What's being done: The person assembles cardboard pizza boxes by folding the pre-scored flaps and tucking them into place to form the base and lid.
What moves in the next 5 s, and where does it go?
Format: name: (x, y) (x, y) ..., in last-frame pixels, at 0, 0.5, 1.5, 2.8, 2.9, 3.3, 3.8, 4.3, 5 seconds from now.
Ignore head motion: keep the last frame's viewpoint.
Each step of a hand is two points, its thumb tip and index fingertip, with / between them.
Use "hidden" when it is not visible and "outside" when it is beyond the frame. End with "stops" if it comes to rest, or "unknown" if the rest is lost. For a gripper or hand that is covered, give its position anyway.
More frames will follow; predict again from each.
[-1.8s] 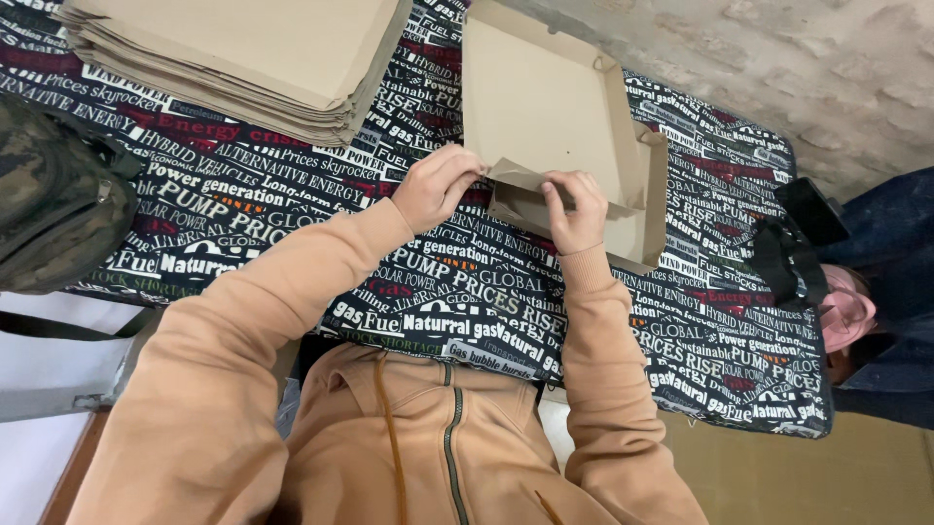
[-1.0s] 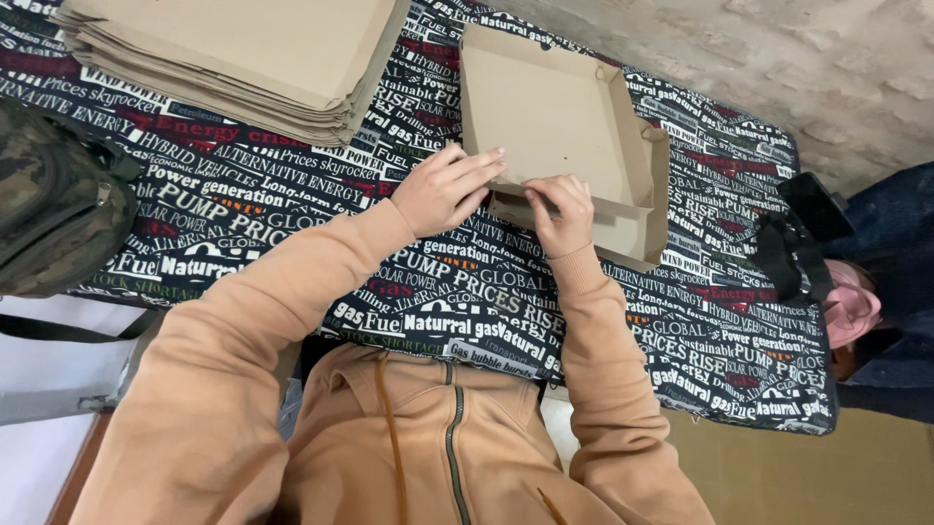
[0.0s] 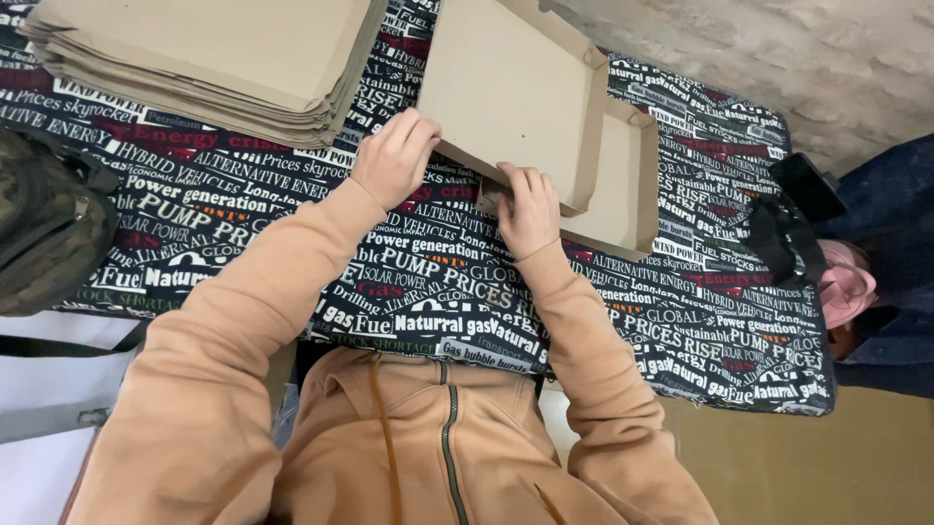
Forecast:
brown cardboard pizza box lid: (511, 95) (563, 75) (547, 119) (619, 63) (615, 64) (603, 118) (591, 138) (562, 177) (558, 189)
brown cardboard pizza box base: (606, 178) (606, 178) (606, 178) (606, 178) (606, 178) (606, 178) (606, 178) (606, 178) (530, 269)
left hand: (439, 137)/(436, 138) (450, 154)/(457, 130) (464, 157)/(449, 134) unknown
right hand: (502, 197)/(500, 165) (583, 159)/(588, 156) (572, 165)/(573, 172) (742, 104)/(712, 110) (716, 117)/(723, 125) (706, 158)/(724, 133) (700, 200)/(716, 175) (637, 287)/(656, 253) (629, 304)/(652, 269)

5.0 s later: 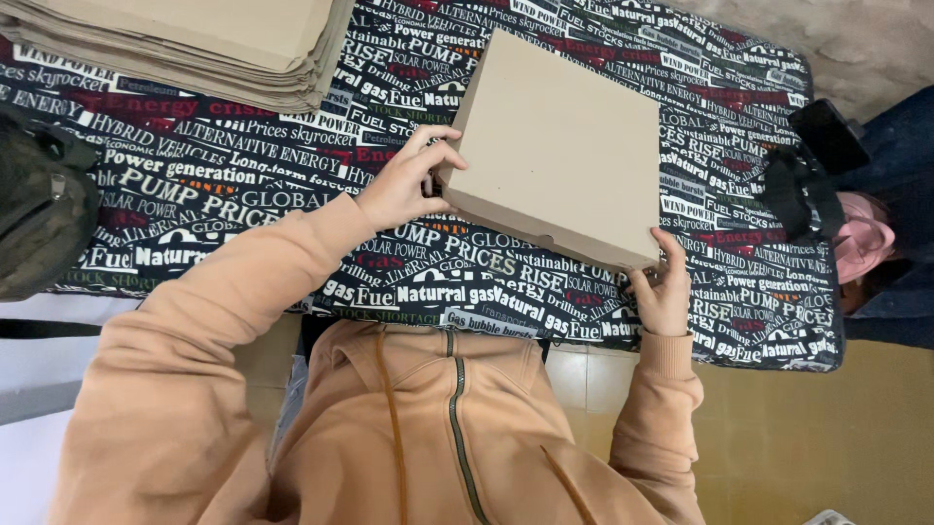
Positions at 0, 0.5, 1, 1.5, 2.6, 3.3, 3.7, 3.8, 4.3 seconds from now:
brown cardboard pizza box lid: (559, 146) (563, 147) (549, 115) (538, 104) (550, 108) (559, 55) (695, 37) (744, 28) (670, 59)
left hand: (452, 208)/(460, 166) (452, 208)/(462, 167) (433, 172)/(444, 131) (430, 168)/(440, 126) (481, 91)/(453, 52) (548, 126)/(511, 116) (540, 210)/(542, 181) (506, 201)/(513, 182) (373, 78)/(376, 75)
right hand: (634, 266)/(659, 228) (634, 268)/(655, 238) (627, 227)/(643, 193) (605, 216)/(617, 186) (586, 461)/(603, 425) (547, 188)/(541, 189) (724, 141)/(705, 139) (759, 122)/(739, 128) (694, 140)/(730, 136)

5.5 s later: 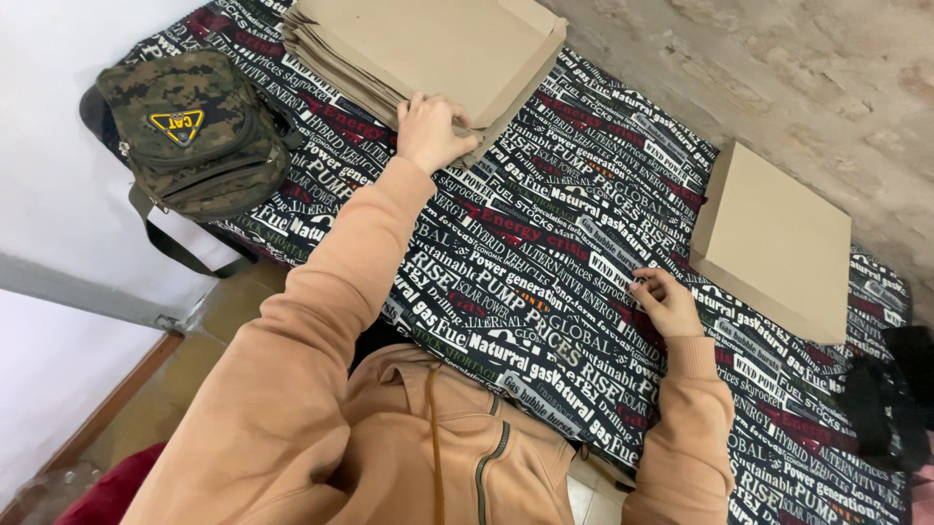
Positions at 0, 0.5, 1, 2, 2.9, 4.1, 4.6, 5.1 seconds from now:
brown cardboard pizza box base: (430, 47) (437, 36) (504, 36) (638, 191) (641, 198) (616, 177) (630, 176) (637, 183)
left hand: (476, 138)/(470, 131) (464, 122)/(471, 119) (526, 114)/(532, 119) (583, 271)/(589, 270) (561, 264)/(561, 265) (574, 279)/(579, 263) (569, 257)/(554, 245) (521, 196)/(524, 205)
right hand: (632, 285)/(631, 274) (631, 286)/(633, 273) (631, 281)/(635, 266) (607, 270)/(605, 267) (598, 282)/(608, 261) (610, 279)/(608, 269) (632, 264)/(643, 248) (712, 278)/(705, 263)

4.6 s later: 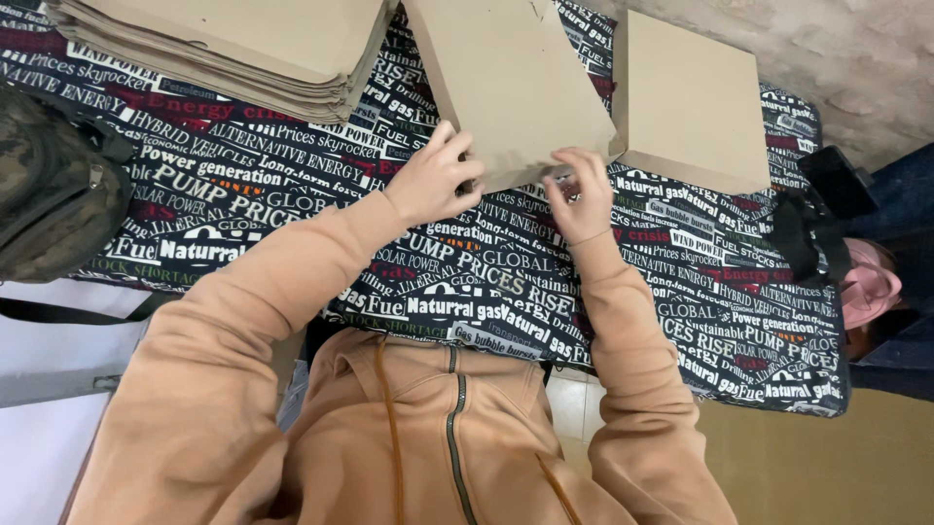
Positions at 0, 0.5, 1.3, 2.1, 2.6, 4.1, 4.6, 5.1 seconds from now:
brown cardboard pizza box base: (508, 85) (523, 88) (497, 86) (513, 84) (521, 93) (497, 92) (526, 105) (537, 103)
left hand: (483, 190)/(464, 182) (416, 139)/(422, 148) (443, 152)/(439, 146) (492, 192)/(482, 195) (499, 185)/(499, 184) (474, 173)/(483, 155) (489, 216)/(477, 194) (493, 194)/(481, 198)
right hand: (549, 176)/(555, 156) (631, 165)/(622, 151) (552, 196)/(538, 184) (532, 200)/(529, 180) (548, 173)/(545, 171) (534, 199)/(545, 204) (531, 203)/(531, 197) (542, 184)/(546, 185)

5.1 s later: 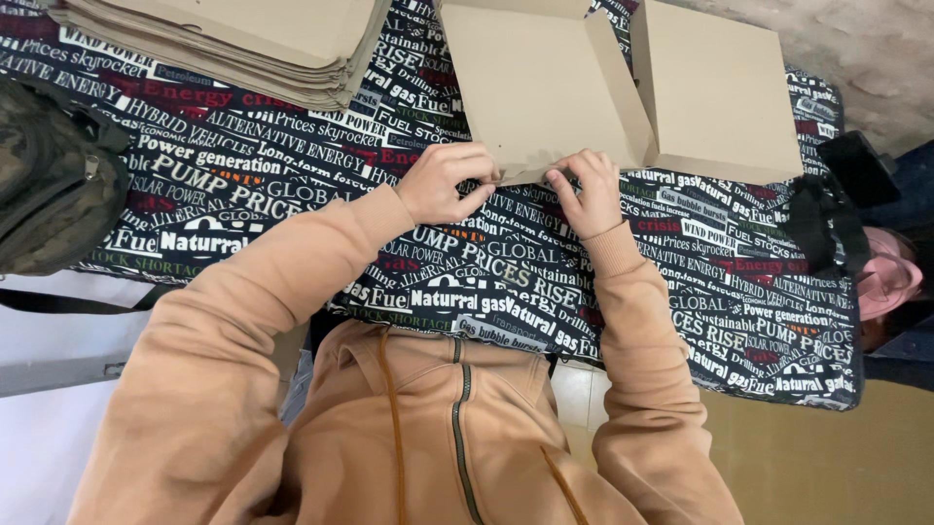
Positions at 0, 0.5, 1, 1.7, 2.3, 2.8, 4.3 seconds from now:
brown cardboard pizza box base: (543, 88) (553, 100) (559, 98) (558, 108) (559, 110) (560, 108) (540, 81)
left hand: (497, 184)/(485, 188) (490, 167)/(501, 162) (491, 177)/(512, 151) (475, 182)/(475, 174) (463, 186)/(471, 177) (479, 187)/(483, 185) (460, 148)/(461, 149)
right hand: (548, 172)/(552, 174) (534, 181)/(536, 182) (531, 184)/(529, 184) (525, 194)/(523, 192) (526, 193)/(524, 191) (524, 195)/(524, 192) (562, 191)/(563, 181)

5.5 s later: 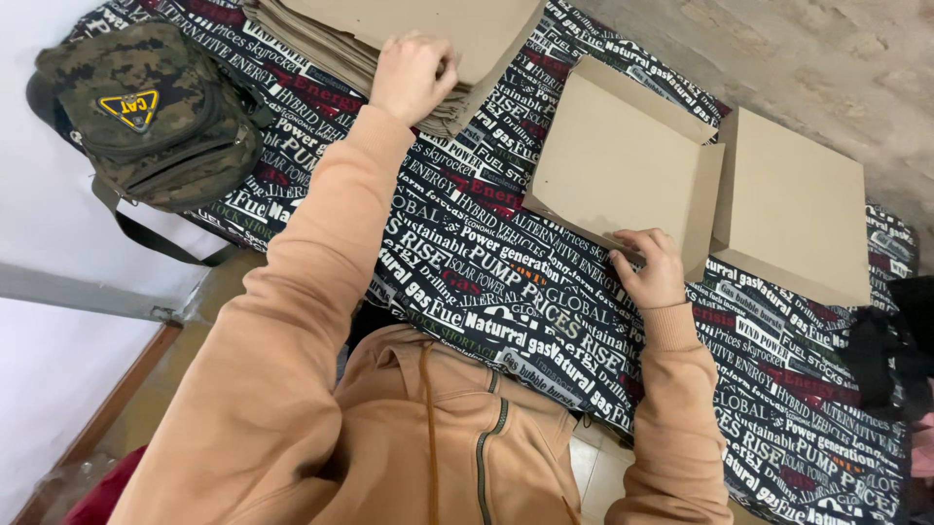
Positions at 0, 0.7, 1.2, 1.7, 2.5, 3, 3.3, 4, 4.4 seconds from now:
brown cardboard pizza box base: (625, 163) (727, 218) stops
brown cardboard pizza box lid: (416, 17) (632, 116) (612, 135) (622, 140) (653, 141) (674, 157) (637, 145) (642, 136) (655, 152)
left hand: (460, 73)/(450, 77) (575, 201)/(579, 202) (589, 236)/(581, 233) (591, 235)/(578, 230) (582, 215)/(572, 211) (534, 113)/(532, 113) (518, 112)/(532, 104) (586, 225)/(587, 222) (584, 219)/(611, 200)
right hand: (613, 251)/(615, 234) (623, 250)/(697, 221) (619, 238)/(618, 236) (608, 238)/(612, 236) (654, 233)/(687, 211) (709, 231)/(778, 223) (663, 236)/(667, 229) (638, 234)/(632, 229) (633, 235)/(630, 230)

